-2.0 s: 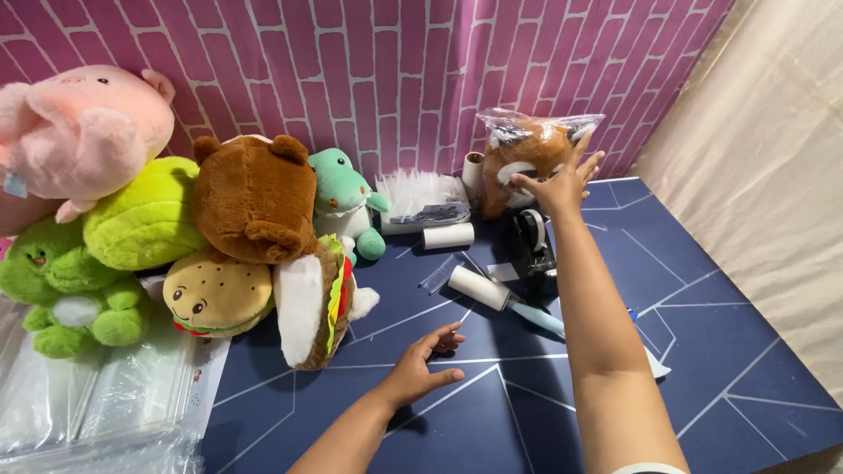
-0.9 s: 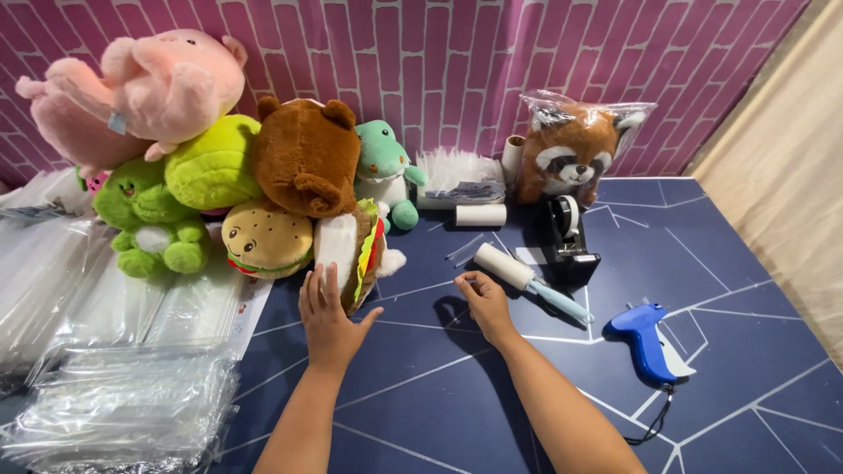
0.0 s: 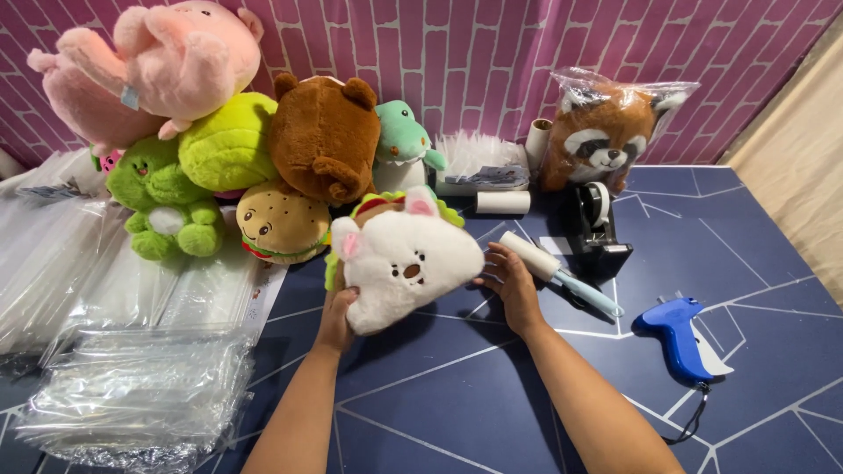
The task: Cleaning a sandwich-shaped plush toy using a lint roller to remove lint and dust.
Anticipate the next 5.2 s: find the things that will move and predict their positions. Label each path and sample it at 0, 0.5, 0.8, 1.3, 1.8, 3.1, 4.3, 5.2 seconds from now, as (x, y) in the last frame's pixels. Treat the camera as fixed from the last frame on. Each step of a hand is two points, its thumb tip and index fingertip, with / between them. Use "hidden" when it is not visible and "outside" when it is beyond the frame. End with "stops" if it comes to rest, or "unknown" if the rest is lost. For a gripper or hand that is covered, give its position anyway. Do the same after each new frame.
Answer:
white sandwich plush toy with a face and pink ears: (404, 263) (441, 328) (438, 329) (433, 321) (427, 308) (433, 313) stops
lint roller with light blue handle: (539, 261) (539, 261) (539, 261) (530, 259) (474, 276) (460, 342) (432, 319) (429, 335)
left hand: (360, 293)/(349, 252) (406, 321)/(401, 284) (402, 323)/(400, 284) (402, 318)/(401, 277) (403, 299)/(400, 274) (408, 310)/(404, 278) stops
right hand: (512, 252)/(490, 244) (475, 278)/(469, 265) (499, 263)/(492, 258) (570, 288)/(579, 279) (522, 287)/(518, 282) (509, 300)/(522, 323) (484, 308)/(495, 319) (479, 315)/(490, 326)

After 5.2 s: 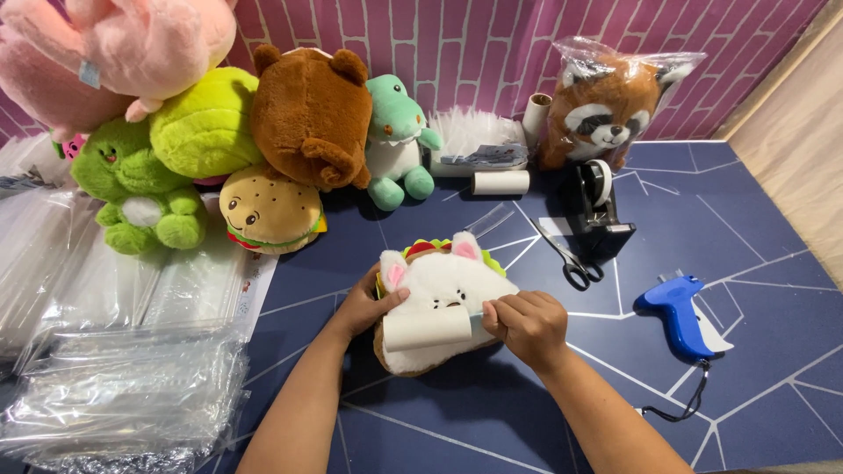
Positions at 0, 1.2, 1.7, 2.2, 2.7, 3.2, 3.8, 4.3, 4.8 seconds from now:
white sandwich plush toy with a face and pink ears: (441, 302) (441, 314) (442, 315) (441, 318) (439, 320) (442, 325) (440, 330) (434, 323) (433, 322)
lint roller with light blue handle: (433, 327) (507, 349) (503, 287) (510, 311) (492, 360) (458, 327) (453, 295) (436, 351) (416, 369)
left hand: (409, 298)/(396, 263) (406, 307)/(406, 274) (408, 309)/(407, 274) (408, 310)/(409, 285) (408, 307)/(410, 287) (396, 287)/(406, 287) (392, 288)/(402, 288) (390, 287)/(397, 286) (402, 283)/(402, 288)
right hand: (484, 303)/(494, 314) (528, 282)/(558, 312) (535, 263)/(540, 291) (539, 269)/(547, 302) (523, 291)/(551, 323) (516, 290)/(533, 325) (502, 288)/(517, 308) (483, 317)/(496, 329) (464, 332)/(482, 340)

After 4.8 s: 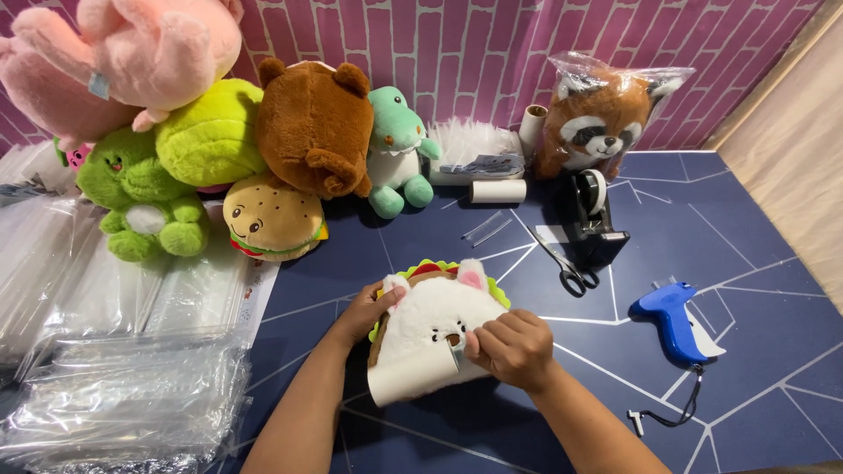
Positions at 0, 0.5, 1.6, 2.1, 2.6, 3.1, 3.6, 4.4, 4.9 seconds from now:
white sandwich plush toy with a face and pink ears: (435, 327) (450, 339) (451, 335) (451, 332) (449, 331) (453, 332) (451, 335) (454, 336) (444, 337)
lint roller with light blue handle: (419, 373) (449, 282) (520, 326) (499, 304) (534, 341) (506, 286) (519, 353) (511, 303) (440, 386)
left hand: (404, 288)/(404, 294) (411, 297)/(423, 304) (410, 293)/(421, 303) (403, 284)/(414, 297) (403, 281)/(415, 285) stops
right hand: (466, 335)/(483, 343) (524, 275)/(530, 306) (559, 271)/(550, 302) (556, 265)/(560, 296) (562, 274)/(558, 302) (557, 262)/(557, 288) (544, 279)/(548, 307) (580, 261)/(563, 295) (487, 330)/(510, 335)

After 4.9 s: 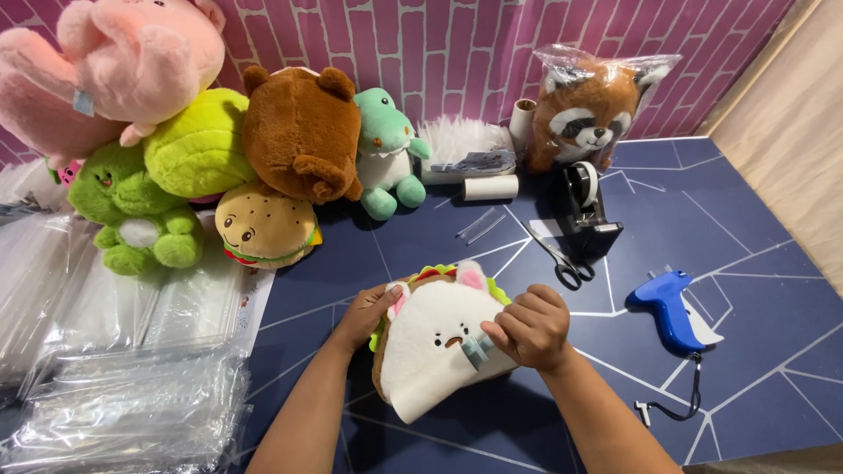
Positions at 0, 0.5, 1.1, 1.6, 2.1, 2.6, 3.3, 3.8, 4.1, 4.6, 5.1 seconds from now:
white sandwich plush toy with a face and pink ears: (441, 336) (446, 341) (435, 333) (450, 344) (447, 339) (454, 340) (457, 343) (457, 344) (441, 335) stops
lint roller with light blue handle: (437, 384) (430, 300) (416, 393) (424, 315) (503, 392) (475, 298) (483, 299) (499, 258) (519, 357) (490, 302) (539, 325)
left hand: (403, 282)/(414, 291) (411, 276)/(427, 295) (403, 284)/(415, 291) (409, 290)/(420, 305) (407, 295)/(418, 305) (406, 294)/(417, 308) (406, 296)/(420, 302) (409, 294)/(421, 301) (399, 281)/(412, 287) (398, 278)/(409, 285) (397, 275)/(406, 280)
right hand: (482, 327)/(506, 330) (484, 286)/(505, 299) (460, 346)/(486, 345) (488, 291)/(501, 303) (531, 315)/(546, 321) (540, 260)/(548, 293) (545, 260)/(552, 291) (561, 243)/(562, 284) (546, 282)/(545, 307) (531, 259)/(540, 288) (550, 257)/(547, 291)

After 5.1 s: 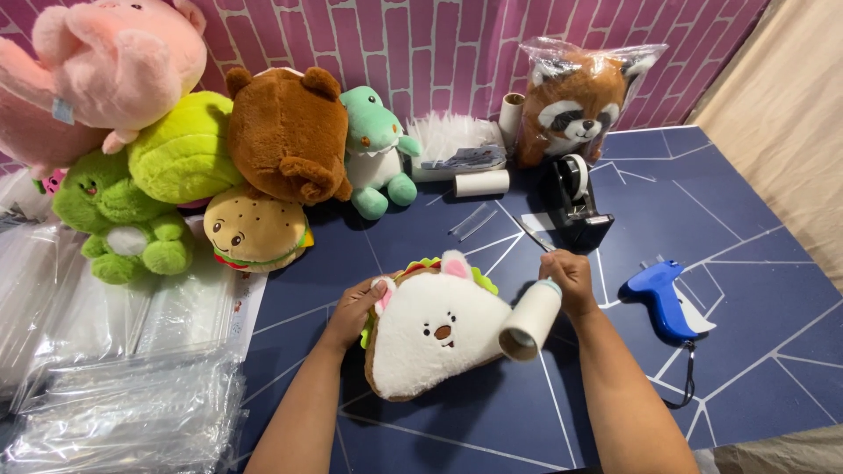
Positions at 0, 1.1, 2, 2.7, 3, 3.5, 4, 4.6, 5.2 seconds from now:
white sandwich plush toy with a face and pink ears: (435, 329) (438, 332) (442, 341) (450, 337) (451, 336) (449, 337) (449, 336) (444, 340) (452, 346)
lint roller with light blue handle: (532, 320) (476, 336) (427, 317) (555, 215) (592, 236) (573, 202) (562, 202) (497, 332) (469, 267)
left hand: (388, 275)/(398, 279) (389, 279)/(401, 293) (396, 289)/(402, 313) (400, 289)/(402, 316) (399, 290)/(403, 317) (398, 290)/(403, 318) (398, 291)/(404, 315) (398, 294)/(407, 288) (401, 304)/(397, 303)
right hand: (541, 251)/(539, 285) (534, 272)/(535, 301) (490, 278)/(506, 303) (562, 236)/(535, 269) (564, 245)/(538, 274) (582, 233)/(526, 240) (561, 240)/(549, 220) (540, 284)/(530, 306) (528, 254)/(539, 287)

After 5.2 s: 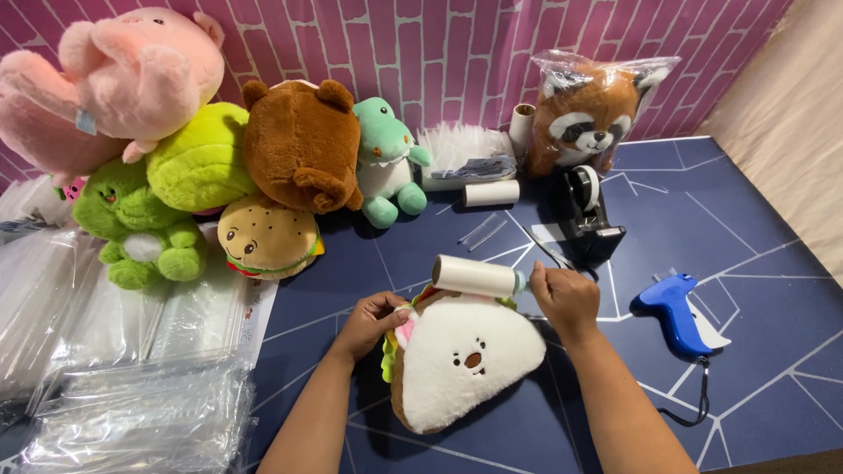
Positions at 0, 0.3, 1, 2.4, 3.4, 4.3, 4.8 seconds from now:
lint roller with light blue handle: (478, 276) (524, 328) (497, 283) (512, 267) (501, 357) (454, 400) (432, 339)
left hand: (410, 313)/(406, 311) (409, 309)/(406, 309) (402, 311)/(402, 307) (412, 334)/(417, 291) (416, 310)/(413, 313) (416, 307)/(416, 312) (417, 311)/(421, 314)
right hand: (538, 264)/(549, 298) (560, 271)/(555, 305) (553, 257)/(553, 289) (565, 244)/(554, 271) (546, 291)/(551, 312) (505, 332)/(519, 341) (495, 297)/(512, 318)

